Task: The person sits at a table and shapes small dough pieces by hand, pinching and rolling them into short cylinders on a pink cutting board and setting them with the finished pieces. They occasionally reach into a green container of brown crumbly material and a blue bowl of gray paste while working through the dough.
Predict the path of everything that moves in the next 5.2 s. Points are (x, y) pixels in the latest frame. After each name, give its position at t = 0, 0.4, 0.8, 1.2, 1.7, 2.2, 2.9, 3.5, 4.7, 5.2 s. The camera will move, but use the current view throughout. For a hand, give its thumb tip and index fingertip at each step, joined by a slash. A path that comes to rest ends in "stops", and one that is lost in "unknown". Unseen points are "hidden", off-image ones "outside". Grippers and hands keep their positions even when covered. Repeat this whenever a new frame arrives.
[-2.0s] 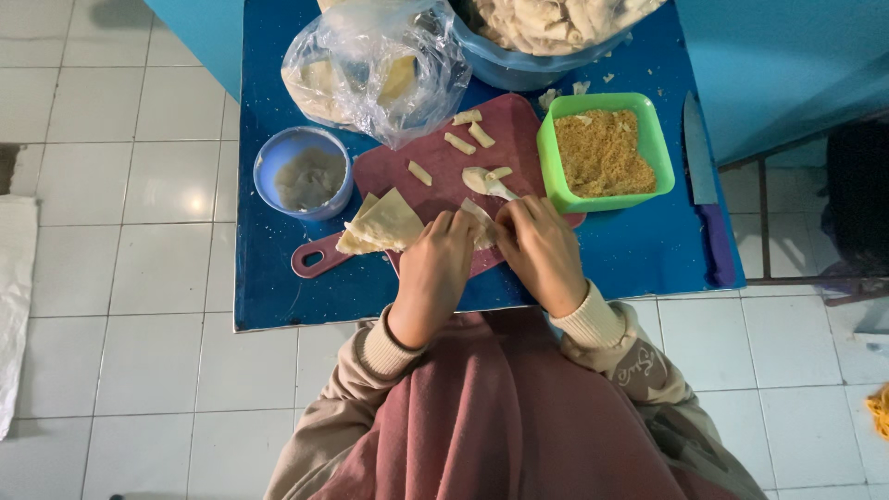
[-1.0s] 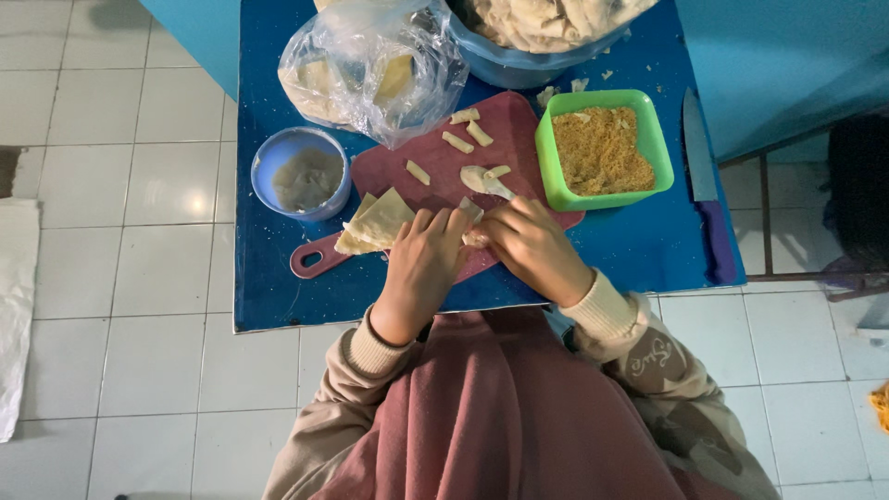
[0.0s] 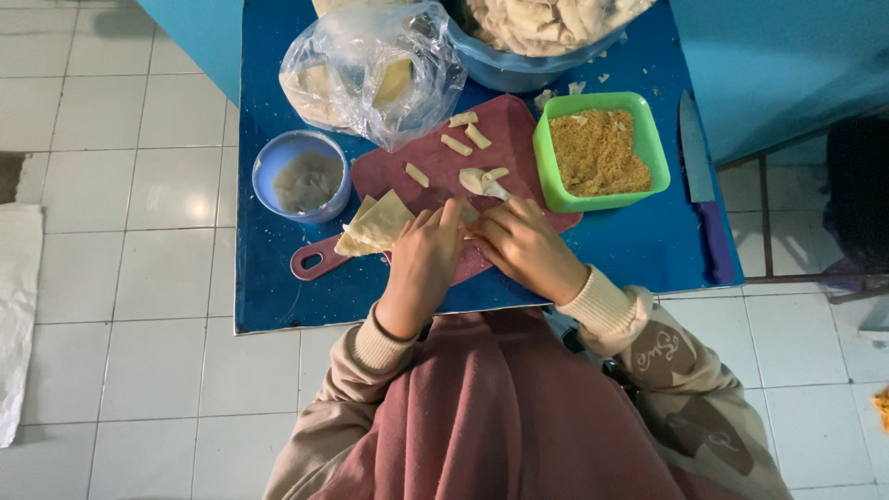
white plastic spoon: (488, 186) (488, 186) (488, 186) (488, 186) (488, 186) (488, 186) (488, 182) (521, 196) (542, 186) (550, 191)
green container of brown crumbs: (600, 151) (600, 151) (600, 151) (600, 151) (600, 151) (600, 151) (606, 150) (618, 133) stops
thin dough wrapper: (468, 219) (466, 217) (465, 218) (471, 227) (469, 180) (468, 126) stops
left hand: (463, 232)/(463, 211) (461, 232)/(459, 220) (458, 223)/(455, 217) (457, 237)/(461, 224) (449, 240)/(453, 202) (418, 230)/(416, 201) (427, 245)/(414, 203) (415, 244)/(402, 225) (407, 228)/(401, 225) (386, 200)/(379, 203)
right hand: (480, 244)/(473, 225) (475, 235)/(474, 224) (473, 236)/(469, 220) (481, 234)/(477, 223) (478, 231)/(469, 200) (500, 165)/(484, 122) (511, 170)/(508, 155) (538, 224)/(536, 209) (552, 205)/(560, 203) (479, 237)/(473, 221)

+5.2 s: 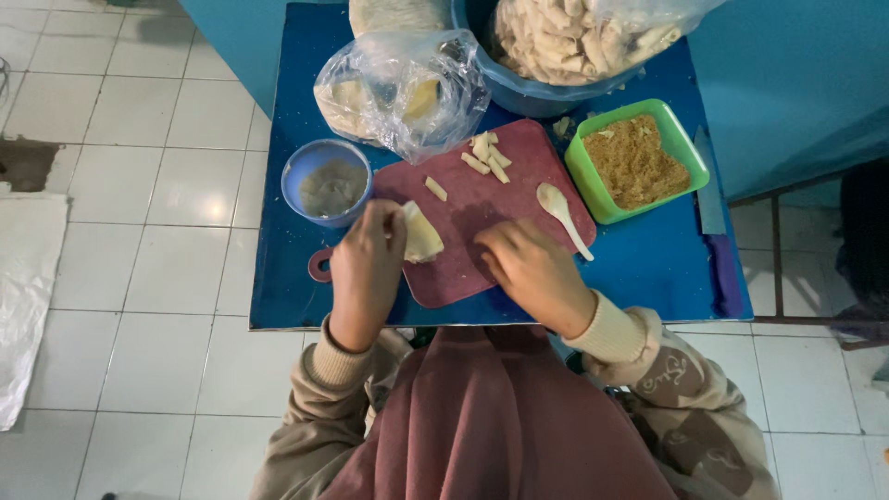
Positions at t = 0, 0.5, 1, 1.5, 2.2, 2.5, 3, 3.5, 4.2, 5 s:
white plastic spoon: (561, 215) (550, 201) (545, 208) (511, 212) (551, 190) (545, 206) (554, 213) stops
thin dough wrapper: (407, 219) (392, 191) (479, 227) (479, 235) (483, 232) (489, 237) (489, 237) (492, 240) (485, 233) (493, 242)
left hand: (398, 213)/(392, 215) (401, 193)/(396, 196) (495, 248)/(491, 245) (494, 272)/(504, 247) (501, 273)/(509, 252) (467, 251)/(467, 238) (463, 244)/(454, 237) (473, 250)/(466, 230) (479, 255)/(467, 228) (479, 247)/(473, 226)
right hand: (488, 256)/(482, 239) (545, 225)/(555, 209) (559, 225)/(559, 197) (525, 229)/(502, 213) (563, 214)/(559, 208) (558, 229)/(557, 224) (634, 200)/(637, 199) (623, 180)/(626, 189) (489, 250)/(485, 235) (519, 246)/(524, 238)

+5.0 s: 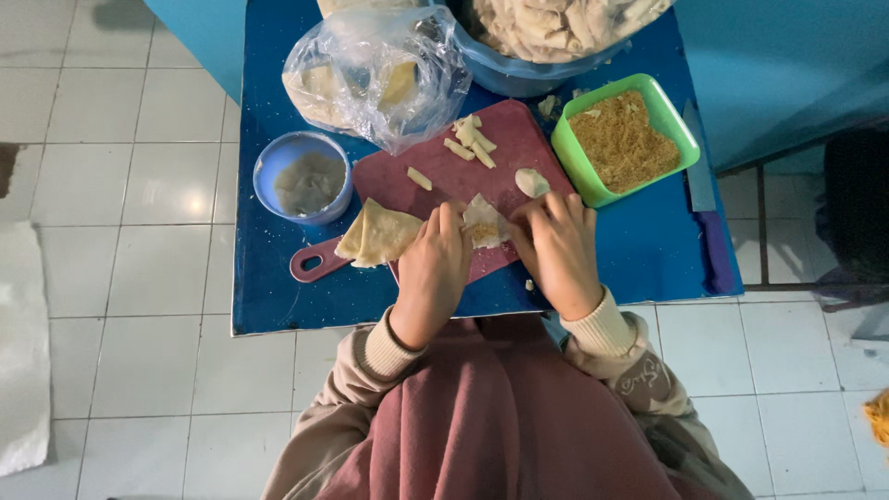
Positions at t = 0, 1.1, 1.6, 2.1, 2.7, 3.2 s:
thin dough wrapper: (482, 225) (479, 219) (478, 212) (476, 210) (477, 207) hidden
left hand: (468, 231)/(462, 210) (478, 243)/(472, 223) (475, 226)/(465, 219) (469, 211)/(464, 192) (462, 223)/(468, 208) (458, 229)/(463, 188)
right hand: (508, 228)/(513, 219) (487, 251)/(480, 228) (487, 228)/(483, 217) (486, 227)/(481, 210) (485, 221)/(482, 205) (488, 233)/(479, 194)

